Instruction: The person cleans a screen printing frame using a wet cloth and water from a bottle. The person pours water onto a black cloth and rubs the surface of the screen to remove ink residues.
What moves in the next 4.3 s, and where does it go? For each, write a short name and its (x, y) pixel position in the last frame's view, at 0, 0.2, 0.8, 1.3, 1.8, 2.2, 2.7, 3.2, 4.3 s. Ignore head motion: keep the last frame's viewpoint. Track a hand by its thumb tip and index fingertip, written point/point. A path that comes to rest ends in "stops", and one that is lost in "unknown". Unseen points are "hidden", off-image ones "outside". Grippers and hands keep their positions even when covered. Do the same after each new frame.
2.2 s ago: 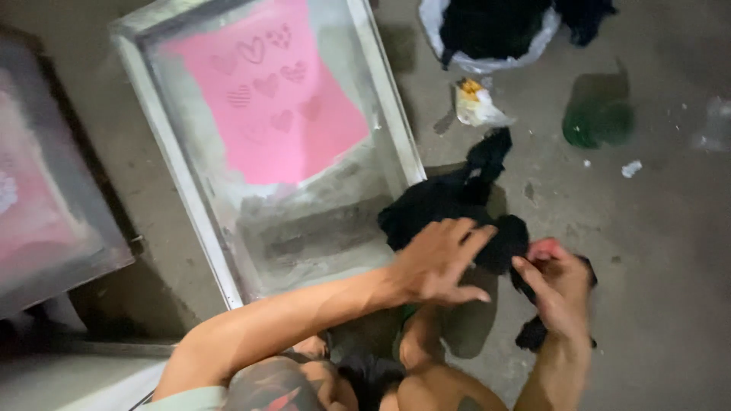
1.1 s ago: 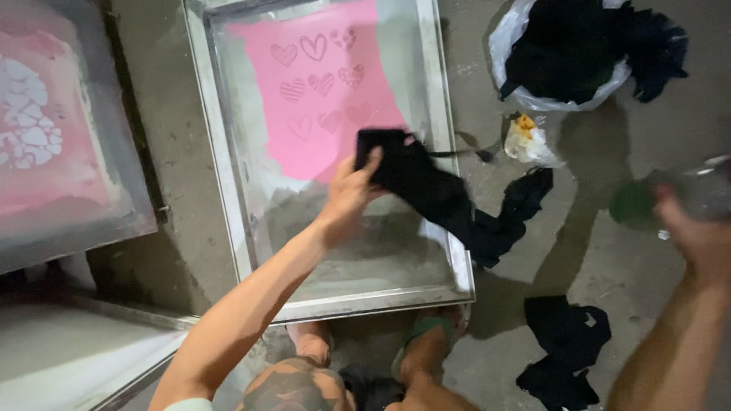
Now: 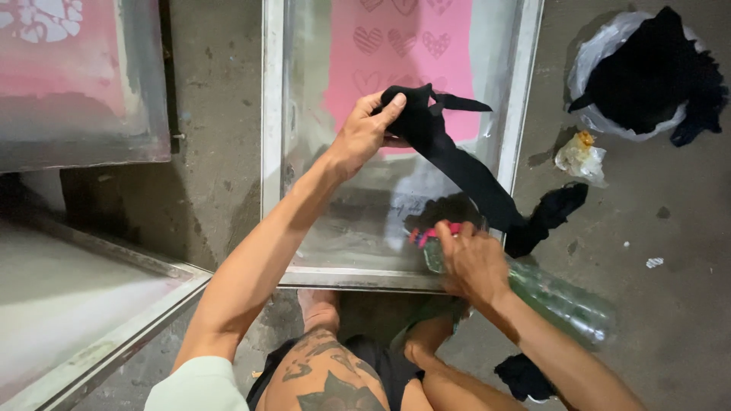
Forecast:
long black cloth strip: (468, 171) (465, 172) (468, 193) (494, 208) (480, 198) (478, 197) (449, 190) (446, 188) (483, 202)
clear plastic bottle with red cap: (525, 285) (536, 287) (612, 296) (623, 315) stops
aluminium printing screen with pink nine-heart stencil: (394, 114) (394, 114) (394, 114) (394, 114) (394, 114) (398, 113) (380, 121) (383, 118) (380, 114)
left hand: (408, 90)/(416, 105) (398, 92)/(407, 106) (380, 172)/(393, 172) (445, 194)/(456, 171) (270, 172)/(257, 159) (269, 153)/(275, 156) stops
right hand: (454, 270)/(447, 228) (463, 274)/(459, 233) (586, 303)/(668, 301) (557, 310)/(575, 294) (380, 237)/(405, 196) (392, 236)/(409, 200) (380, 221)/(381, 208) (352, 243)/(363, 195) (437, 222)/(451, 194)

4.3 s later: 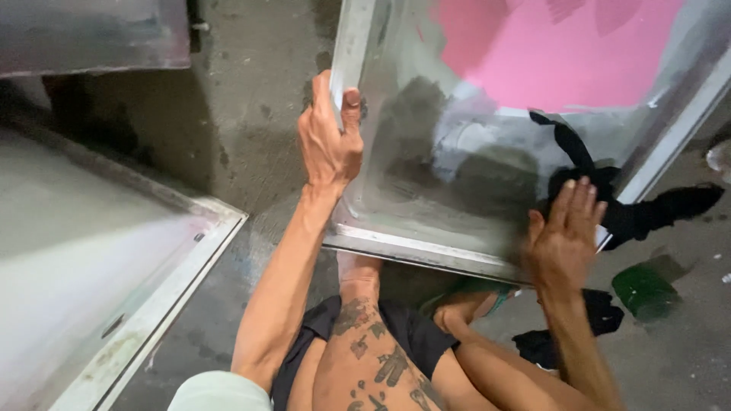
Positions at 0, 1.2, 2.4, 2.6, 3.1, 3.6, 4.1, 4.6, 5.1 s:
long black cloth strip: (611, 208) (615, 211) (601, 208) (597, 208) (561, 180) (547, 181) (527, 200) (520, 190) (547, 189)
aluminium printing screen with pink nine-heart stencil: (520, 57) (532, 64) (557, 70) (552, 64) (545, 61) (550, 43) (582, 34) (571, 35) (595, 32)
left hand: (351, 97)/(345, 88) (340, 94)/(344, 88) (354, 87)/(351, 88) (351, 86)/(351, 86) (347, 79)/(351, 79) (352, 78)/(354, 77) (344, 80)/(356, 75) (338, 78)/(355, 73) (345, 89)/(360, 82)
right hand: (532, 214)/(564, 184) (528, 226)/(527, 211) (500, 210)/(490, 208) (459, 223)/(451, 220) (434, 175)/(425, 170) (427, 141)/(420, 142) (389, 189)/(390, 195) (365, 210)/(357, 206) (427, 131)/(417, 134)

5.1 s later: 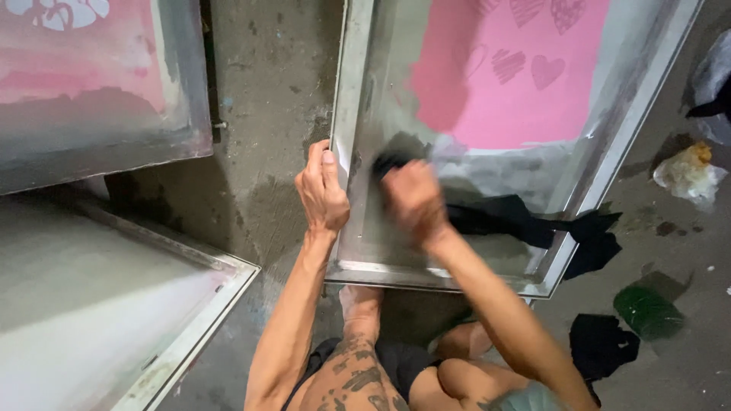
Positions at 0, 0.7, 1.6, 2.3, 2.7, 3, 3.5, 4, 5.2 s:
long black cloth strip: (503, 217) (530, 216) (567, 221) (561, 224) (553, 222) (510, 215) (517, 217) (530, 221) (504, 141)
left hand: (324, 156)/(337, 149) (332, 156)/(342, 153) (339, 155)/(344, 156) (341, 158)/(344, 158) (346, 157)/(346, 154) (342, 161)/(344, 157) (344, 166)/(344, 159) (351, 166)/(348, 160) (351, 164)/(348, 159)
right hand: (397, 180)/(391, 183) (460, 181)/(459, 176) (531, 192)/(530, 187) (533, 171)/(534, 167) (496, 186)/(495, 182) (406, 151)/(402, 149) (425, 163)/(419, 162) (471, 181)/(470, 176) (589, 155)/(576, 147)

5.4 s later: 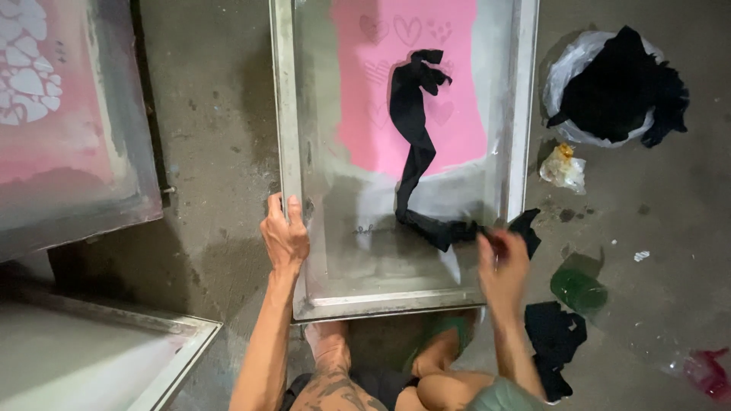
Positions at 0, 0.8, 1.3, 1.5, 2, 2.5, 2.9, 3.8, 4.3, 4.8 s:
clear plastic bottle with red cap: (634, 325) (633, 327) (700, 342) outside outside (546, 176) (625, 82) (627, 61) (644, 159) (587, 154)
aluminium printing screen with pink nine-heart stencil: (405, 139) (397, 160) (407, 158) stops
left hand: (291, 199)/(291, 203) (288, 205)/(291, 221) (331, 182)/(305, 171) outside/(723, 148) outside/(642, 144) (603, 350)/(573, 321) (591, 336)/(562, 319) (598, 362)/(566, 336) (602, 392)/(573, 350) outside/(589, 366)
right hand: (484, 245)/(500, 236) (625, 307)/(641, 353) (626, 334)/outside (654, 305)/outside (657, 235)/(683, 91) (506, 191)/(505, 126) (516, 107)/(531, 75) (499, 73)/(521, 49) (522, 181)/(523, 133) (474, 155)/(481, 137)

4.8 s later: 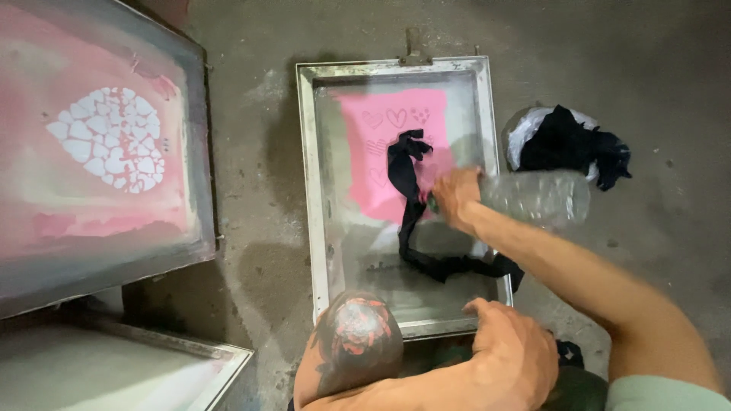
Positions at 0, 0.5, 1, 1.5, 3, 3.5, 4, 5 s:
long black cloth strip: (412, 213) (412, 213) (412, 213) (412, 213) (453, 141) (408, 155) (395, 124) (475, 201)
clear plastic bottle with red cap: (520, 198) (515, 167) (522, 205) (629, 283) (604, 270) stops
left hand: (541, 374)/(530, 347) (531, 371)/(527, 349) (483, 347)/(441, 315) (319, 198)/(310, 209) (313, 197)/(313, 210) stops
right hand: (450, 201)/(455, 187) (439, 185)/(437, 171) (503, 222)/(527, 175) (624, 272)/(661, 292) (400, 101)/(429, 87) (314, 134)/(319, 101) (342, 143)/(343, 111) (424, 221)/(441, 199)

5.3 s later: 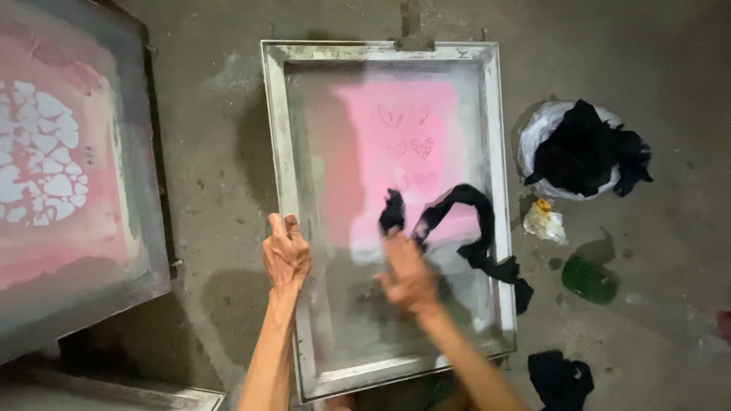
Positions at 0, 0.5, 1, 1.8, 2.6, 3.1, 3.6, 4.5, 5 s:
long black cloth strip: (463, 200) (483, 186) (466, 164) (463, 179) (453, 185) (454, 227) (452, 215) (442, 212) (442, 212)
aluminium printing screen with pink nine-heart stencil: (391, 219) (395, 212) (391, 211) (404, 233) (399, 232) (398, 238) (398, 236) (394, 235) (402, 236)
left hand: (287, 214)/(289, 225) (286, 217)/(292, 230) (285, 227)/(287, 241) (287, 238)/(295, 248) (287, 239)/(293, 251) (287, 238)/(293, 249) (287, 239)/(294, 250) (290, 238)/(292, 248) (309, 233)/(292, 240)
right hand: (373, 266)/(392, 229) (397, 193)/(402, 169) (398, 137)/(407, 117) (375, 111)/(388, 98) (458, 177)/(453, 158) (421, 185)/(416, 168) (400, 204)/(396, 191) (437, 233)/(455, 204) (669, 356)/outside

